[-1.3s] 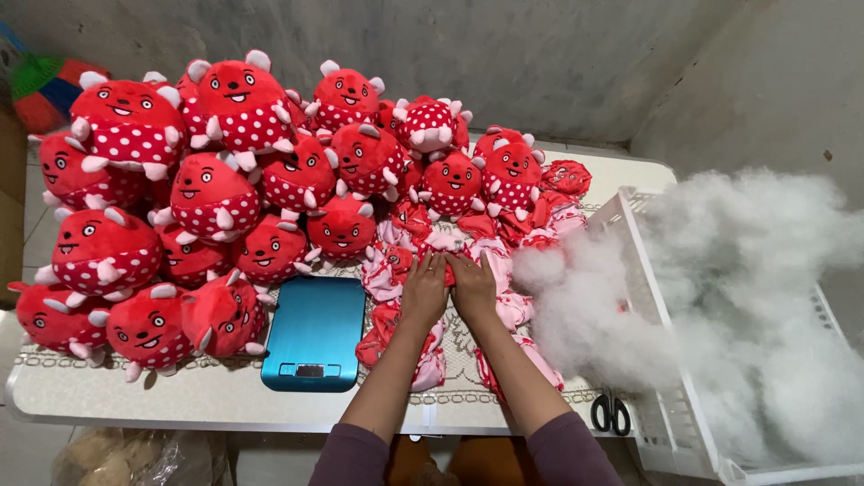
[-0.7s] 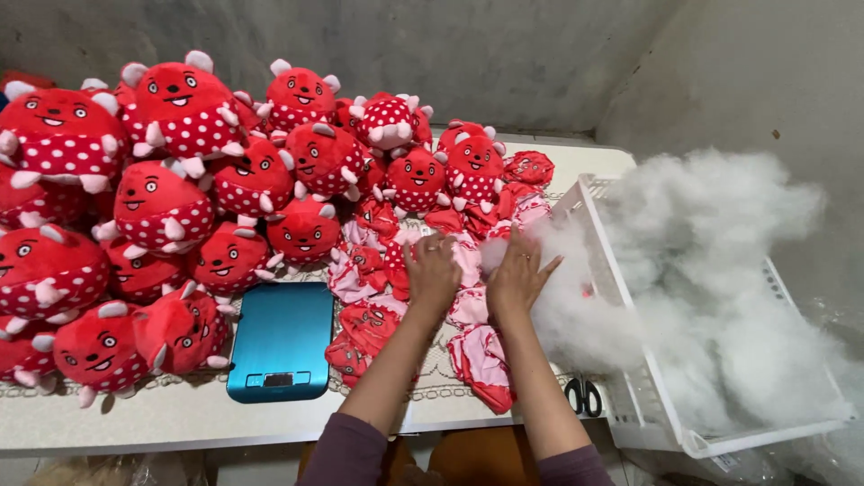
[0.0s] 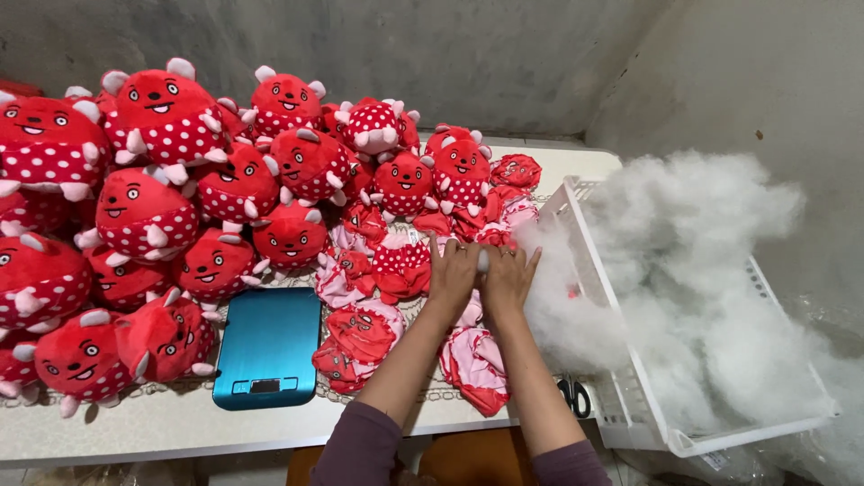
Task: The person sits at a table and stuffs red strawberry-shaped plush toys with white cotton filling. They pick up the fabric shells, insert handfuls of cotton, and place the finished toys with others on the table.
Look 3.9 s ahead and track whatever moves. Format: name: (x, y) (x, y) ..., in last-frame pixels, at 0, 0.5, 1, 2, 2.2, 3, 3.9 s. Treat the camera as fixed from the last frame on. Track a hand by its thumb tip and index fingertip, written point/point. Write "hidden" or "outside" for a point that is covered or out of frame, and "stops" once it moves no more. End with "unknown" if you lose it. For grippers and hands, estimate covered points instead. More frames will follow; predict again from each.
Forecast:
small tuft of white cotton: (482, 259) hidden hidden (475, 264) (476, 262) (449, 253) (417, 250)
left hand: (474, 260)/(476, 255) (466, 259)/(468, 255) (470, 258)/(478, 241) (462, 260)/(461, 250) (460, 262)/(458, 250) (448, 250)/(435, 236) (410, 284)/(395, 251)
right hand: (488, 276)/(485, 247) (475, 266)/(465, 231) (479, 265)/(478, 248) (489, 267)/(496, 254) (486, 273)/(497, 252) (451, 265)/(451, 243) (414, 256)/(410, 241)

